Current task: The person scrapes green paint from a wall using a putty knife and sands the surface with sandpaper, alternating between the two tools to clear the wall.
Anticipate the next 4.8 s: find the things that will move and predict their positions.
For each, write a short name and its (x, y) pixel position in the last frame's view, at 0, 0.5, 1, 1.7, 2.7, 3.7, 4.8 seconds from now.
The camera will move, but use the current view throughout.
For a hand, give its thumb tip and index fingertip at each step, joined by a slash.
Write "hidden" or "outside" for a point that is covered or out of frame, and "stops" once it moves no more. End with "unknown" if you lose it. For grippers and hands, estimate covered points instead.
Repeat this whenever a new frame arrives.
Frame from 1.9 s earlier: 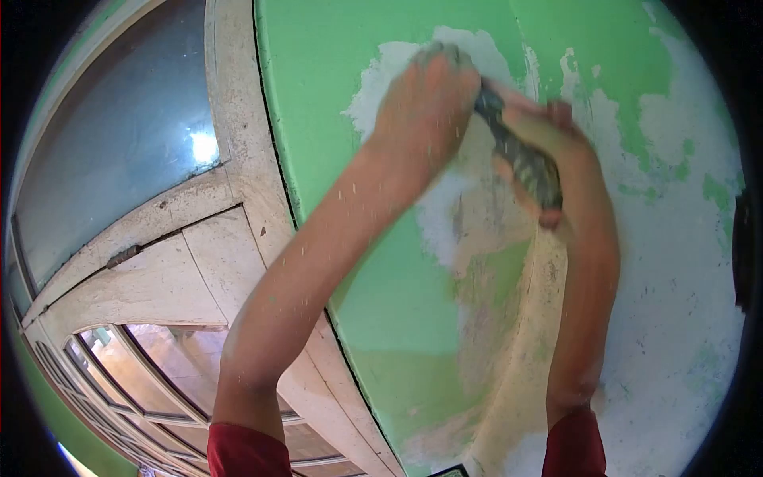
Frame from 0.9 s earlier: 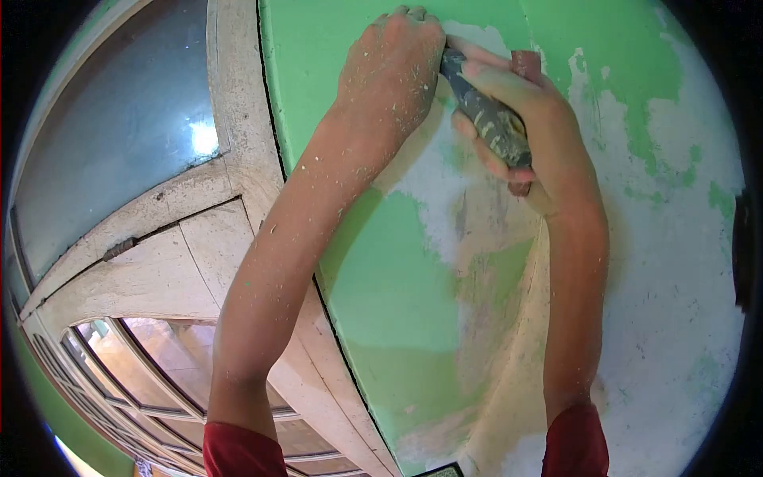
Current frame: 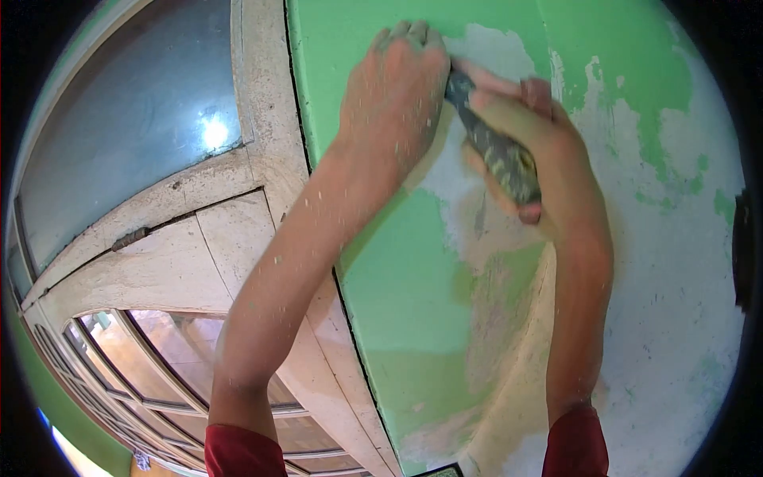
putty knife with black and yellow handle: (465, 101) (467, 150) (475, 100) (477, 144) (463, 94) hidden (469, 137)
rolled brown sandpaper: (536, 98) (544, 164) (543, 100) (549, 157) (530, 86) hidden (534, 142)
left hand: (420, 97)/(423, 66) (425, 107)/(431, 76) (436, 89)/(442, 59) (437, 107)/(447, 87) (416, 85)/(432, 59) unknown
right hand: (485, 104)/(458, 99) (494, 135)/(467, 117) (496, 109)/(472, 94) (500, 128)/(473, 110) (473, 96)/(460, 110) unknown

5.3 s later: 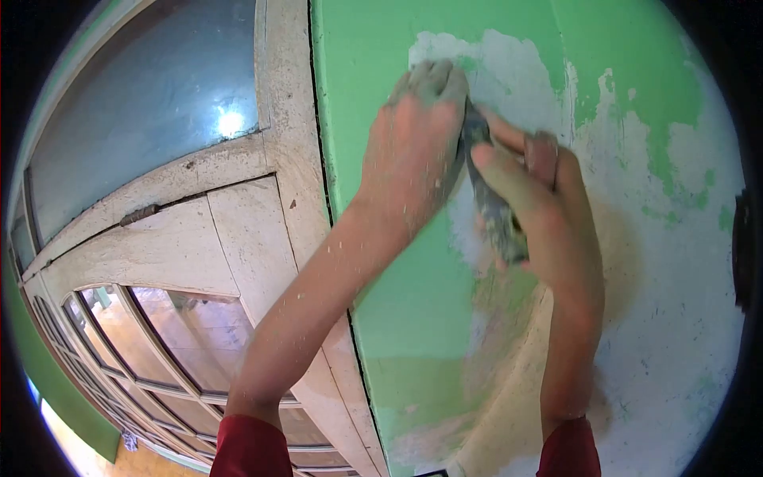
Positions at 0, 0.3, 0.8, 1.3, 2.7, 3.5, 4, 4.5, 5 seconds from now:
putty knife with black and yellow handle: (477, 143) (475, 134) (484, 121) (494, 82) (528, 117) (500, 138) (478, 77) (461, 112) (458, 124)
rolled brown sandpaper: (541, 159) (541, 140) (551, 124) (557, 70) (591, 121) (566, 149) (545, 71) (535, 120) (522, 136)
left hand: (452, 111)/(460, 79) (447, 106)/(459, 72) (451, 88)/(462, 63) (457, 72)/(457, 59) (491, 92)/(493, 78) (467, 91)/(483, 58) (442, 69)/(451, 45) (437, 82)/(439, 66) (425, 101)/(431, 80)
right hand: (478, 141)/(465, 126) (485, 127)/(487, 160) (499, 106)/(488, 134) (509, 78)/(495, 102) (553, 115)/(525, 114) (527, 120)/(506, 132) (505, 80)/(482, 101) (481, 99)/(472, 125) (465, 146)/(457, 122)

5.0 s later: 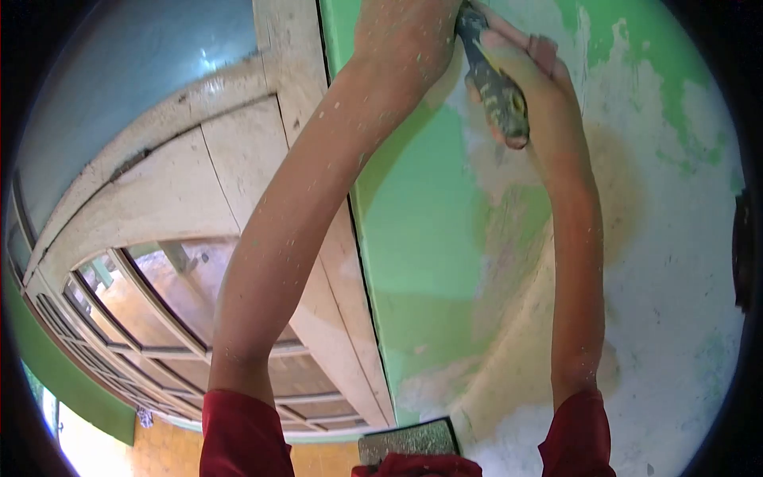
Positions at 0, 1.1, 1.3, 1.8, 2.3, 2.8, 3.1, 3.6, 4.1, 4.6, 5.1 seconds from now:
putty knife with black and yellow handle: (473, 42) (416, 410) (428, 405) (477, 363) (483, 344) (487, 333) (488, 331) (488, 344) (485, 347) (486, 334) (486, 338)
rolled brown sandpaper: (542, 55) (443, 434) (458, 424) (509, 391) (505, 376) (508, 366) (511, 370) (509, 379) stops
left hand: (437, 21)/(442, 3) (401, 403)/(406, 402) (421, 383)/(438, 384) (477, 334)/(489, 341) (481, 302)/(496, 322) (483, 292)/(494, 317) (485, 291)/(495, 318) (484, 302)/(493, 328) (484, 305)/(491, 332) (485, 295)/(492, 324) (487, 296)/(493, 325)
right hand: (486, 56)/(473, 40) (425, 435)/(425, 407) (438, 425)/(439, 396) (492, 388)/(475, 367) (488, 368)/(477, 353) (489, 360)/(480, 349) (489, 362)/(482, 355) (488, 371)/(482, 359) (487, 371)/(480, 362) (485, 359)/(478, 352) (487, 364)/(480, 358)

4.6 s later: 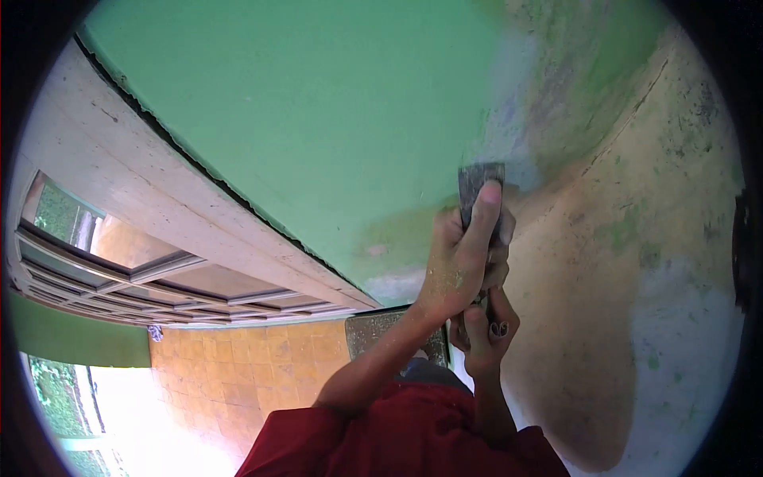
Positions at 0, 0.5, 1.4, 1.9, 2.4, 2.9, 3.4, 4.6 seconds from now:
putty knife with black and yellow handle: (480, 256) (481, 262) (486, 259) (491, 258) (494, 254) stops
rolled brown sandpaper: (498, 330) (503, 334) (513, 333) (519, 338) (522, 337) (523, 329) (523, 336) (528, 339)
left hand: (488, 180)/(495, 240) (491, 183)/(497, 243) (491, 176)/(501, 237) (495, 169)/(507, 231) (496, 167)/(509, 231) (498, 157)/(509, 223) (500, 159)/(511, 225) (512, 134)/(523, 208)
right hand: (472, 302)/(464, 279) (475, 309)/(468, 287) (483, 311)/(474, 288) (487, 310)/(477, 286) (491, 313)/(478, 289) (494, 308)/(479, 279) (493, 309)/(484, 281) (501, 309)/(490, 272)

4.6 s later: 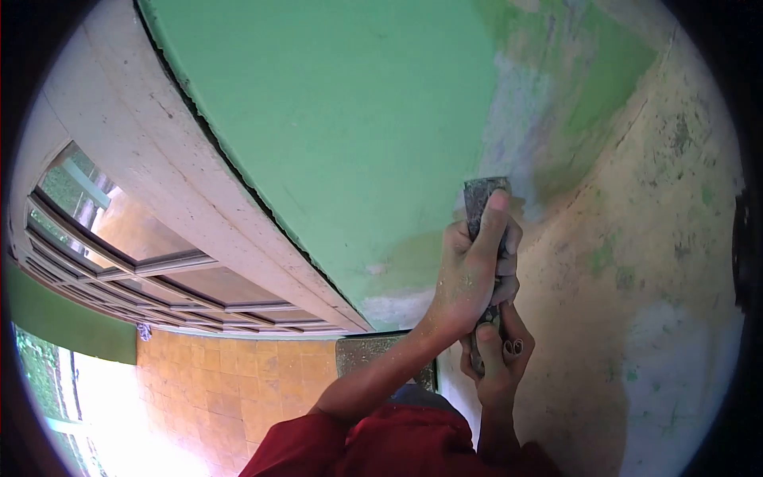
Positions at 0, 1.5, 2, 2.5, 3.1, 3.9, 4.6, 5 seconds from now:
putty knife with black and yellow handle: (488, 274) (495, 273) (497, 277) (504, 267) (513, 241) (507, 260) (514, 248) (527, 220)
rolled brown sandpaper: (513, 349) (521, 352) (523, 347) (529, 347) (537, 341) (533, 345) (541, 343) (559, 337)
left hand: (504, 172)/(510, 234) (506, 172)/(514, 233) (506, 181)/(512, 239) (517, 162)/(523, 224) (520, 145)/(529, 216) (519, 155)/(528, 223) (526, 125)/(537, 197) (532, 118)/(541, 195)
right hand: (489, 320)/(480, 291) (493, 321)/(485, 294) (494, 321)/(485, 295) (499, 317)/(492, 292) (495, 317)/(494, 282) (500, 321)/(492, 288) (509, 308)/(495, 286) (511, 305)/(502, 275)

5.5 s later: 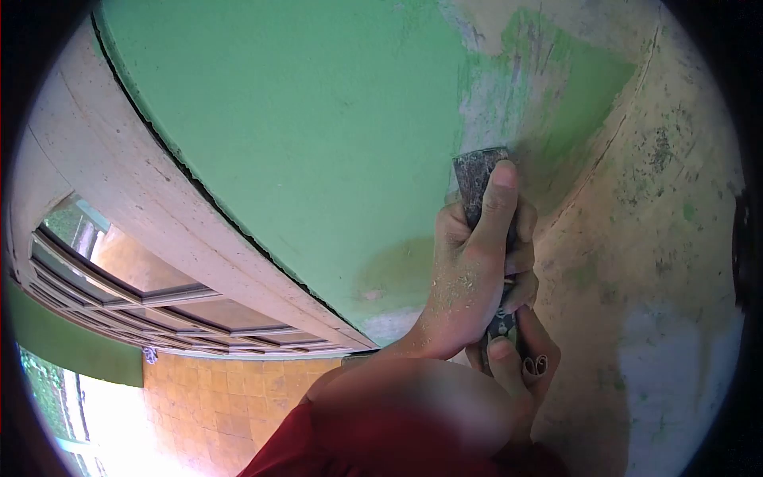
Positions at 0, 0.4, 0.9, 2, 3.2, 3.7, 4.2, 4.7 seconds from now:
rolled brown sandpaper: (534, 367) (524, 368) (537, 361) (531, 369) (540, 368) (551, 379) (545, 368) (534, 362)
left hand: (499, 166)/(512, 238) (498, 159)/(510, 225) (501, 153)/(514, 215) (507, 134)/(522, 203) (512, 119)/(529, 190) (509, 127)/(525, 196) (513, 128)/(531, 185) (517, 125)/(528, 182)
right hand: (490, 339)/(482, 308) (488, 341)/(481, 307) (494, 335)/(486, 293) (494, 334)/(489, 284) (501, 324)/(508, 256) (502, 342)/(509, 265) (499, 341)/(513, 263) (507, 334)/(510, 259)

